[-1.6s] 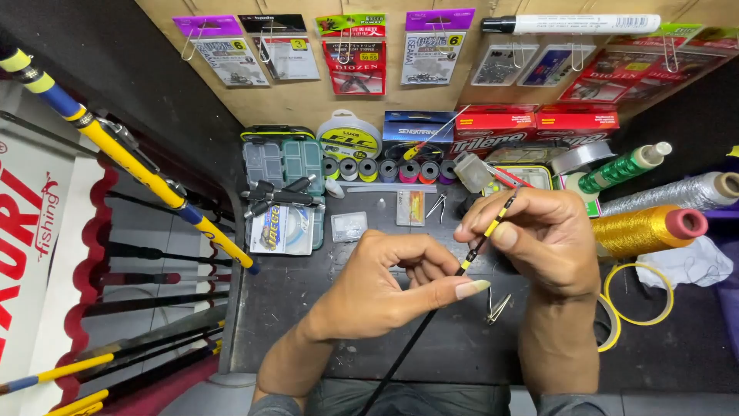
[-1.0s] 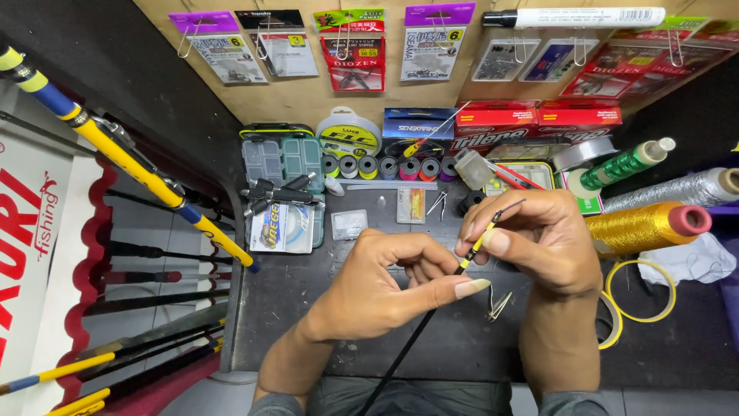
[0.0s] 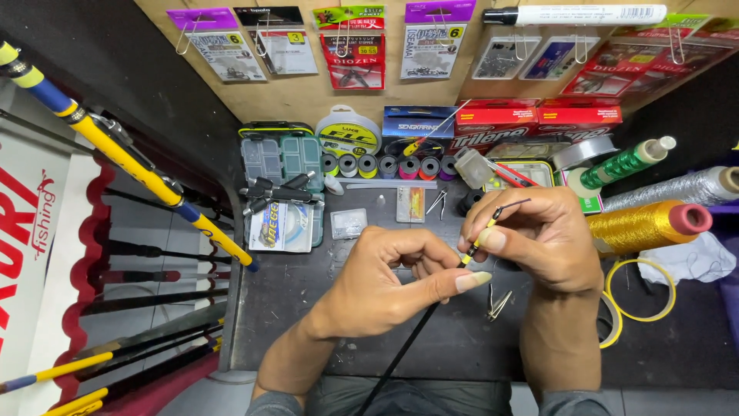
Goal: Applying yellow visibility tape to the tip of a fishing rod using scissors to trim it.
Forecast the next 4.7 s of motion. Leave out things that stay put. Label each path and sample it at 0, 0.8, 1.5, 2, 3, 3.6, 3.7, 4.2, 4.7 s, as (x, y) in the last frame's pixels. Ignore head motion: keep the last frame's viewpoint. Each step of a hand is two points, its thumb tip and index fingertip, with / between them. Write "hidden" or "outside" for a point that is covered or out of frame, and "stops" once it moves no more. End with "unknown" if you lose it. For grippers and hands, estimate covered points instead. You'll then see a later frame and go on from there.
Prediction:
black telescopic fishing rod with yellow bands: (433, 309) (433, 305) (432, 304) (430, 303) (424, 302) (422, 304) (423, 304) (420, 304) (410, 299)
left hand: (472, 280)/(458, 280) (466, 261)/(467, 265) (462, 265)/(466, 257) (463, 267)/(461, 261) (462, 262)/(454, 258) (460, 264)/(453, 260) (460, 262)/(452, 261) (461, 265)/(450, 258) (454, 251)/(444, 246)
right hand: (483, 237)/(477, 238) (501, 221)/(475, 227) (489, 236)/(482, 234) (484, 233)/(473, 233) (476, 236)/(468, 238) (476, 231)/(463, 241) (474, 230)/(462, 241) (477, 229)/(466, 246) (481, 218)/(467, 227)

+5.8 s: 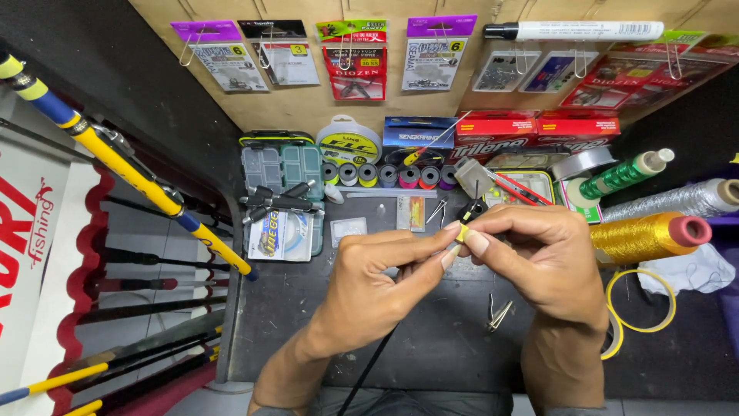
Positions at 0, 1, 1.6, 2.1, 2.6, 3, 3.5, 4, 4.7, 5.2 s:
black telescopic fishing rod with yellow bands: (402, 314) (397, 325) (393, 340) (396, 344) (395, 342) (398, 331) (404, 333) (402, 332) stops
black-handled scissors: hidden (574, 329) (574, 329) (578, 338) (616, 325) (485, 301) (445, 308) (435, 308) (428, 305) (429, 303)
wide yellow tape roll: (611, 335) (611, 335) (618, 337) (650, 320) stops
left hand: (451, 256)/(458, 227) (448, 261)/(436, 259) (449, 274)/(437, 265) (450, 278)/(444, 269) (445, 285)/(436, 281) (444, 281)/(442, 272) (451, 282)/(442, 277) (450, 283)/(437, 281) (450, 278)/(434, 279) (446, 277)/(434, 277)
right hand: (468, 238)/(465, 244) (579, 290)/(575, 282) (582, 345)/(590, 347) (578, 357)/(590, 326) (626, 352)/(607, 299) (474, 329)/(471, 274) (432, 332)/(442, 284) (421, 322)/(438, 281) (410, 313)/(437, 277) (415, 313)/(441, 276)

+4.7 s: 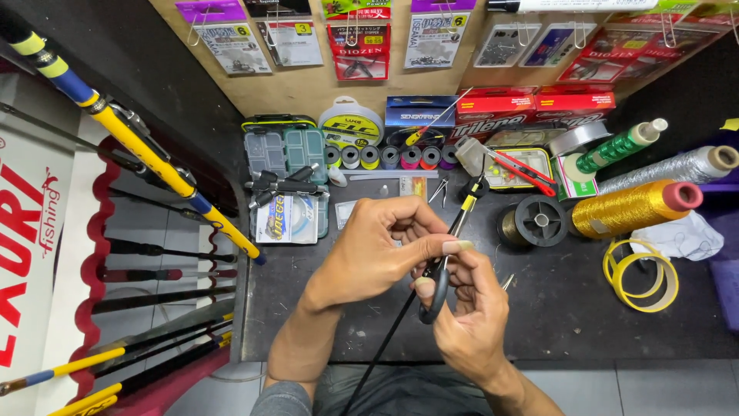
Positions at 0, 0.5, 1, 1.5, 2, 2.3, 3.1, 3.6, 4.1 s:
black telescopic fishing rod with yellow bands: (412, 297) (412, 293) (407, 294) (400, 294) (397, 294) (403, 280) (410, 283) stops
black-handled scissors: (439, 269) (440, 268) (537, 291) (564, 304) (583, 307) stops
left hand: (459, 242)/(444, 244) (455, 242)/(444, 243) (451, 237)/(456, 182) (445, 228)/(461, 197) (439, 230)/(460, 192) (441, 224)/(431, 145) (441, 258)/(429, 260) (447, 257)/(433, 255) (451, 256)/(433, 252)
right hand: (420, 281)/(444, 247) (424, 282)/(448, 246) (518, 310)/(538, 279) (564, 330)/(581, 294) (486, 236)/(478, 215) (463, 186)/(449, 195) (458, 202)/(456, 200) (457, 209)/(449, 210) (454, 213)/(455, 218)

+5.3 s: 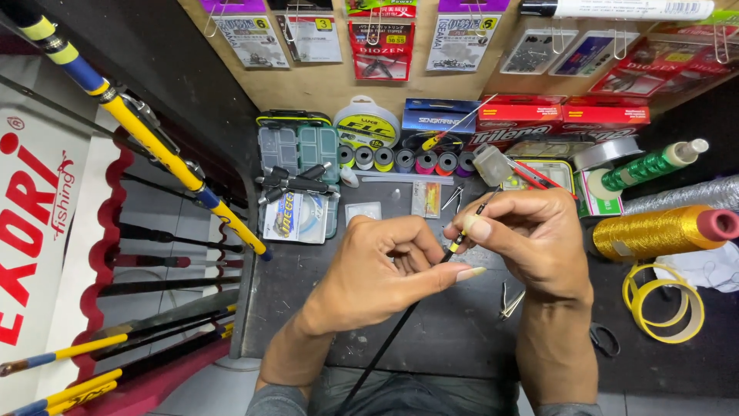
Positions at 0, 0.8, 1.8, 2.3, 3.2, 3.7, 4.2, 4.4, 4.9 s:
black telescopic fishing rod with yellow bands: (416, 304) (414, 307) (424, 301) (420, 293) (433, 280) (441, 301) (391, 363) (389, 372) (397, 376)
left hand: (469, 271)/(431, 275) (466, 265)/(436, 274) (461, 261)/(463, 262) (464, 250)/(461, 246) outside/(312, 379) outside (372, 398)/(374, 386) (395, 381)/(395, 369) (414, 388)/(405, 368)
right hand: (467, 226)/(473, 238) (470, 232)/(466, 234) (508, 192)/(484, 191) (480, 219)/(478, 217) (532, 145)/(536, 127) (576, 119)/(574, 102) (471, 255)/(473, 232) (456, 278)/(450, 276) (456, 296)/(453, 293)

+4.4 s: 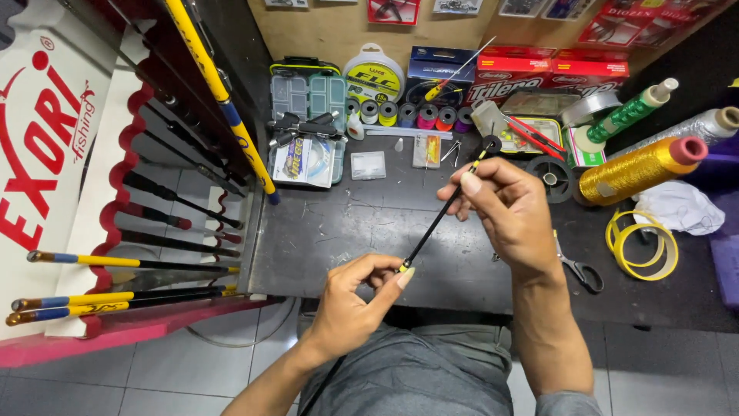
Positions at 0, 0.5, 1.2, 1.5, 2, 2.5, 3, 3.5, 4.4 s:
black telescopic fishing rod with yellow bands: (402, 270) (409, 276) (381, 254) (380, 255) (376, 251) (379, 256) (387, 261) (386, 264) (384, 285)
wide yellow tape roll: (645, 252) (645, 252) (647, 251) (646, 251) (688, 257) (492, 244) (458, 235) stops
left hand: (407, 277)/(406, 270) (425, 283)/(415, 276) (403, 240)/(399, 237) (401, 240)/(397, 238) (396, 236)/(393, 230) (405, 235)/(402, 217) (410, 239)/(410, 204) (407, 239)/(418, 204) (409, 242)/(422, 257)
right hand: (464, 180)/(458, 183) (464, 198)/(460, 200) (608, 247)/(624, 241) (606, 252)/(626, 253) (661, 260)/(673, 261) (520, 257)/(512, 248) (477, 242)/(470, 239) (471, 239)/(466, 240) (453, 237)/(462, 258)

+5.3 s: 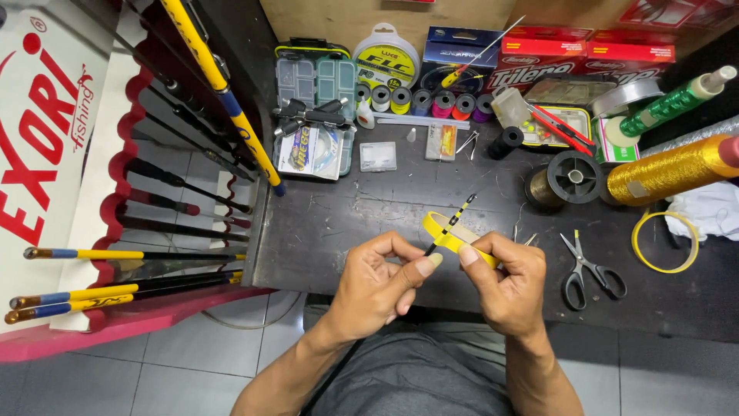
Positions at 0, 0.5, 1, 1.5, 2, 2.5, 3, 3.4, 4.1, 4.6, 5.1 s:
wide yellow tape roll: (460, 238) (450, 235) (451, 215) (417, 242) (418, 243) (419, 243) (433, 237) (471, 235) (453, 234) (454, 213) (425, 236)
left hand: (430, 261)/(430, 260) (432, 264)/(435, 263) (398, 335)/(388, 322) (420, 292)/(422, 289) (425, 292)/(426, 289) (425, 289)/(429, 288) (453, 296)/(437, 249) (435, 254)/(423, 246) (430, 259)/(444, 271) (381, 342)/(382, 319) (419, 293)/(425, 284)
right hand: (463, 248)/(466, 272) (454, 238)/(446, 231) (468, 206)/(460, 206) (448, 234)/(441, 237) (448, 242)/(445, 247) (447, 243)/(437, 246) (457, 227)/(447, 219) (470, 246)/(478, 269) (454, 237)/(453, 251) (466, 203)/(460, 208) (455, 234)/(442, 233)

